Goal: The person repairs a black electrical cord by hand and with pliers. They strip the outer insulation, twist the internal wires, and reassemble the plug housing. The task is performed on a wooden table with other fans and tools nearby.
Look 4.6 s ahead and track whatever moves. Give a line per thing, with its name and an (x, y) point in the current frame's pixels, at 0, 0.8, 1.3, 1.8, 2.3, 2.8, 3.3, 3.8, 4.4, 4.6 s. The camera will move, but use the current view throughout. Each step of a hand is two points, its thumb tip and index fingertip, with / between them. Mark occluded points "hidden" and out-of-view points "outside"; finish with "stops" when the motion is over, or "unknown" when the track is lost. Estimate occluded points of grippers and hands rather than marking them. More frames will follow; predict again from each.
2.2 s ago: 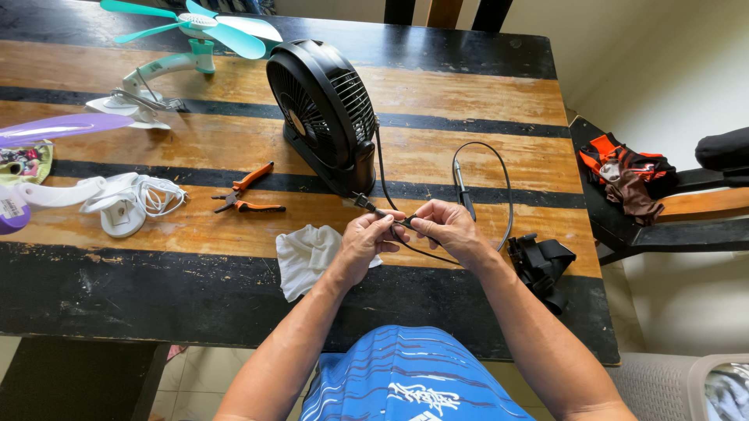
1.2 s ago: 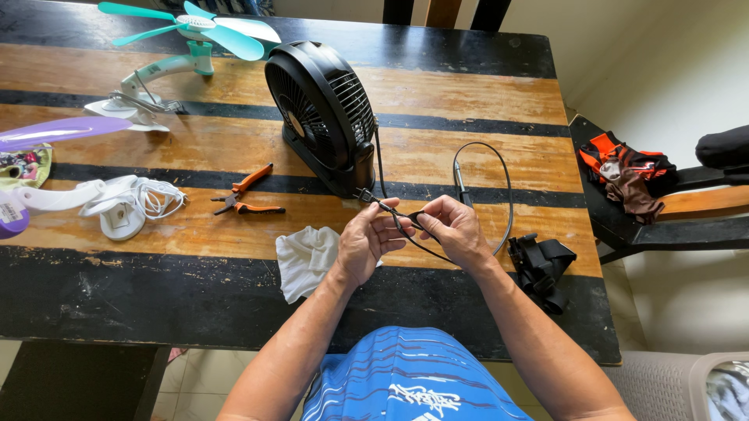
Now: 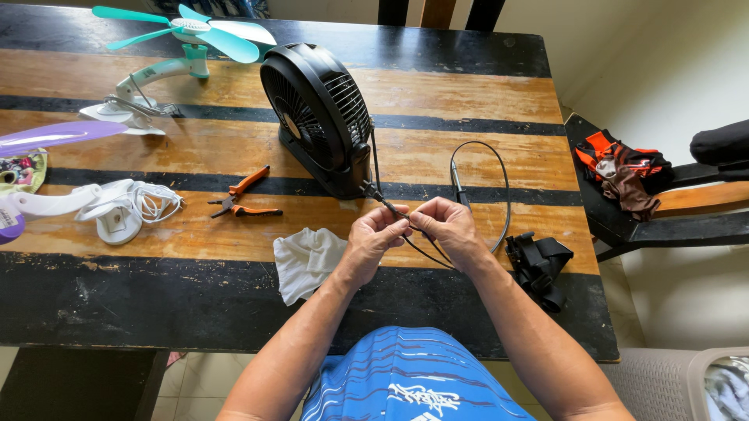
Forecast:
black power cord with plug: (406, 218) (409, 201) (405, 195) (411, 205) (400, 221) (401, 226) stops
small black insulation scrap: hidden hidden hidden hidden (424, 203) (425, 211) (425, 219) (425, 227) stops
left hand: (404, 222)/(406, 211) (415, 199)/(407, 204) (409, 201)/(403, 207) (426, 209)/(424, 215) (389, 199)/(401, 209) (397, 209)/(402, 213) (396, 210)/(401, 212) (396, 213)/(400, 216) stops
right hand: (413, 214)/(414, 216) (415, 193)/(423, 201) (407, 188)/(414, 195) (454, 193)/(457, 196) (429, 202)/(429, 204) (418, 216)/(422, 213) (424, 220)/(426, 218) (430, 224)/(430, 221) (436, 218)/(432, 212) (425, 210)/(427, 209)

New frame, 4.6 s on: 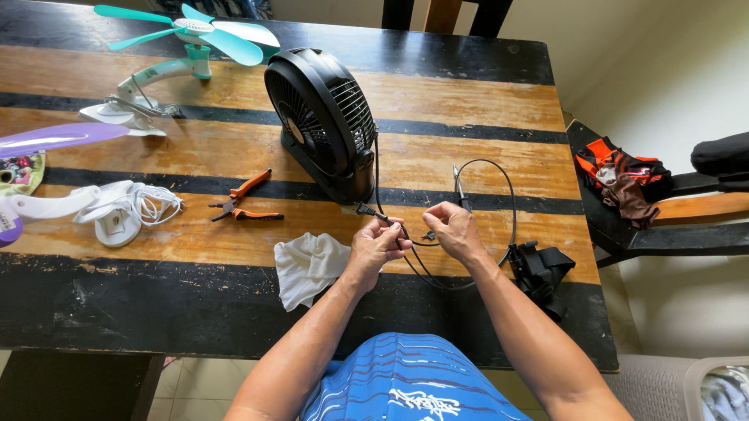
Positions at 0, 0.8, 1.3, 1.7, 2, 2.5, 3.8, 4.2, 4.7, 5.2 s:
black power cord with plug: (403, 234) (418, 223) (418, 221) (418, 219) (419, 217) (422, 215) (427, 220) (423, 229) (413, 235) (415, 234)
left hand: (395, 225)/(400, 223) (413, 218)/(415, 215) (415, 223)/(418, 212) (414, 222)/(414, 204) (415, 219)/(416, 206) (409, 203)/(415, 209) (414, 209)/(423, 207) (419, 216)/(417, 205) (407, 216)/(409, 211) (417, 214)/(414, 199)
right hand: (426, 216)/(428, 216) (424, 227)/(426, 225) (425, 225)/(427, 225) (427, 219)/(428, 220) (429, 220)/(429, 220) (431, 224)/(431, 208) (445, 209)/(430, 223) (431, 224)/(429, 231) (419, 230)/(421, 232) (422, 225)/(422, 228)

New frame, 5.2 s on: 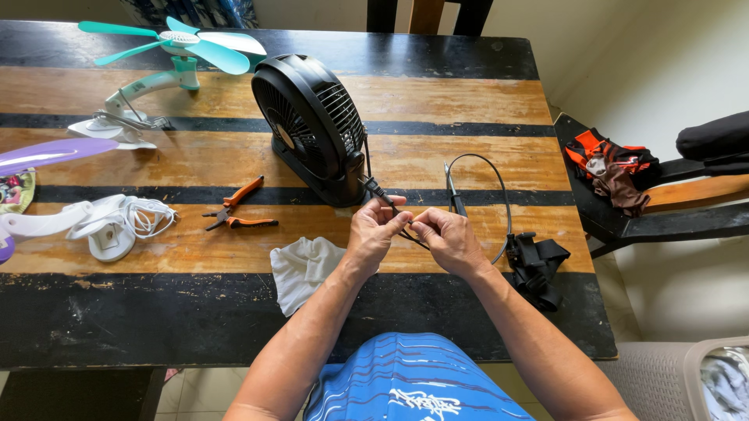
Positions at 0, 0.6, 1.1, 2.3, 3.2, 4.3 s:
black power cord with plug: (408, 233) (412, 212) (412, 209) (418, 216) (414, 227) (420, 226)
left hand: (409, 213)/(405, 198) (396, 204)/(401, 195) (400, 207)/(404, 199) (410, 207)/(418, 212) (412, 207)/(410, 221) (412, 211)/(418, 205)
right hand: (415, 224)/(415, 227) (416, 213)/(425, 210) (417, 217)/(422, 218) (429, 213)/(422, 227) (419, 227)/(421, 220) (430, 227)/(426, 222)

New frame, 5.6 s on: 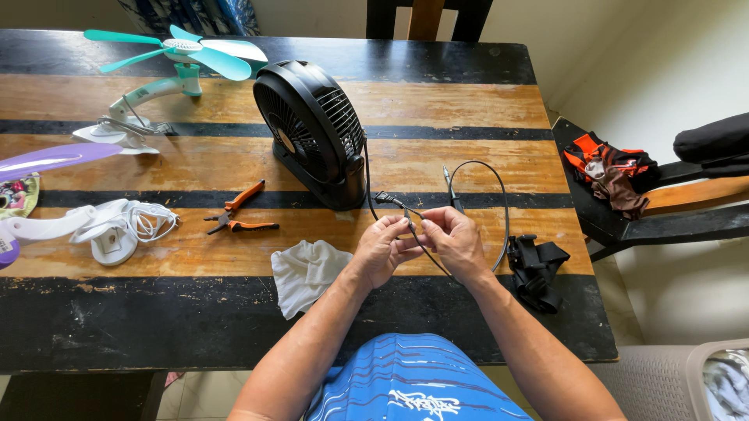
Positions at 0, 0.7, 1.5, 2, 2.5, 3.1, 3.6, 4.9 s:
left hand: (404, 220)/(406, 220) (410, 223)/(414, 220) (413, 224)/(417, 222) (409, 230)/(410, 235) (405, 222)/(407, 229) (409, 222)/(408, 227) (414, 222)/(412, 219) (411, 217)/(417, 221)
right hand: (426, 221)/(422, 218) (431, 219)/(428, 213) (422, 225)/(423, 219) (413, 238)/(418, 234) (414, 236)/(417, 230) (414, 230)/(416, 229) (417, 233)/(416, 224) (431, 223)/(423, 223)

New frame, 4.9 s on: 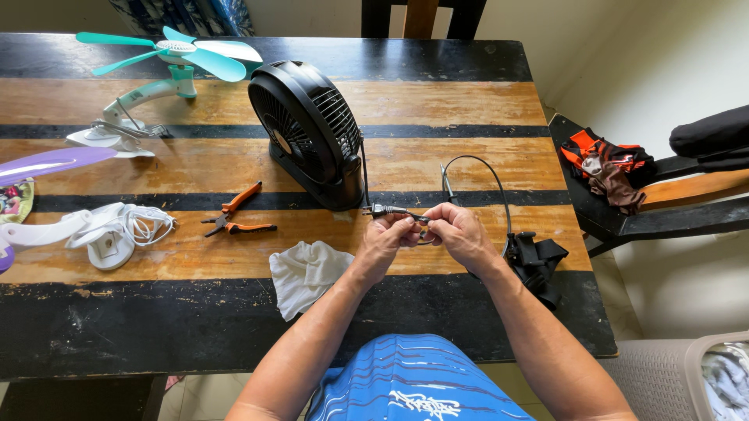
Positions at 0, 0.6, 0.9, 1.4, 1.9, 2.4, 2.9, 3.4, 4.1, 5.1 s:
left hand: (410, 216)/(417, 220) (400, 220)/(397, 217) (411, 215)/(412, 215) (411, 215)/(416, 222) (418, 219)/(425, 219) (424, 224)/(430, 218) (415, 218)/(423, 219) (418, 226)/(425, 232) (414, 219)/(414, 226) (403, 233)/(404, 234)
right hand: (430, 221)/(422, 221) (428, 222)/(425, 216) (420, 231)/(418, 220) (431, 219)/(421, 217) (434, 219)/(426, 217) (430, 218)/(430, 219) (421, 220)/(430, 222) (425, 234)/(428, 235) (413, 243)/(421, 237) (423, 237)/(428, 237)

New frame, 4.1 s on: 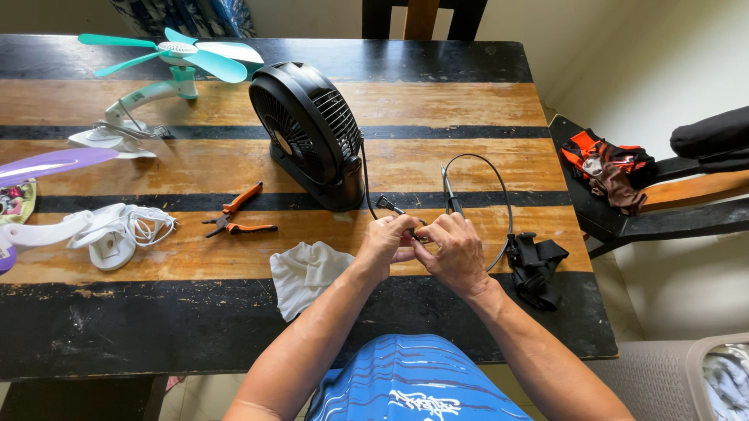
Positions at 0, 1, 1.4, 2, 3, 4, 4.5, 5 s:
left hand: (414, 218)/(414, 225) (403, 232)/(404, 233) (408, 226)/(413, 224) (399, 236)/(395, 233) (417, 228)/(422, 234) (407, 224)/(413, 212) (414, 234)/(418, 216) (420, 233)/(417, 199)
right hand: (413, 242)/(421, 236) (423, 236)/(428, 236) (420, 233)/(425, 226) (420, 229)/(426, 230) (424, 222)/(424, 230) (417, 238)/(429, 216) (422, 235)/(425, 233) (434, 225)/(420, 245)

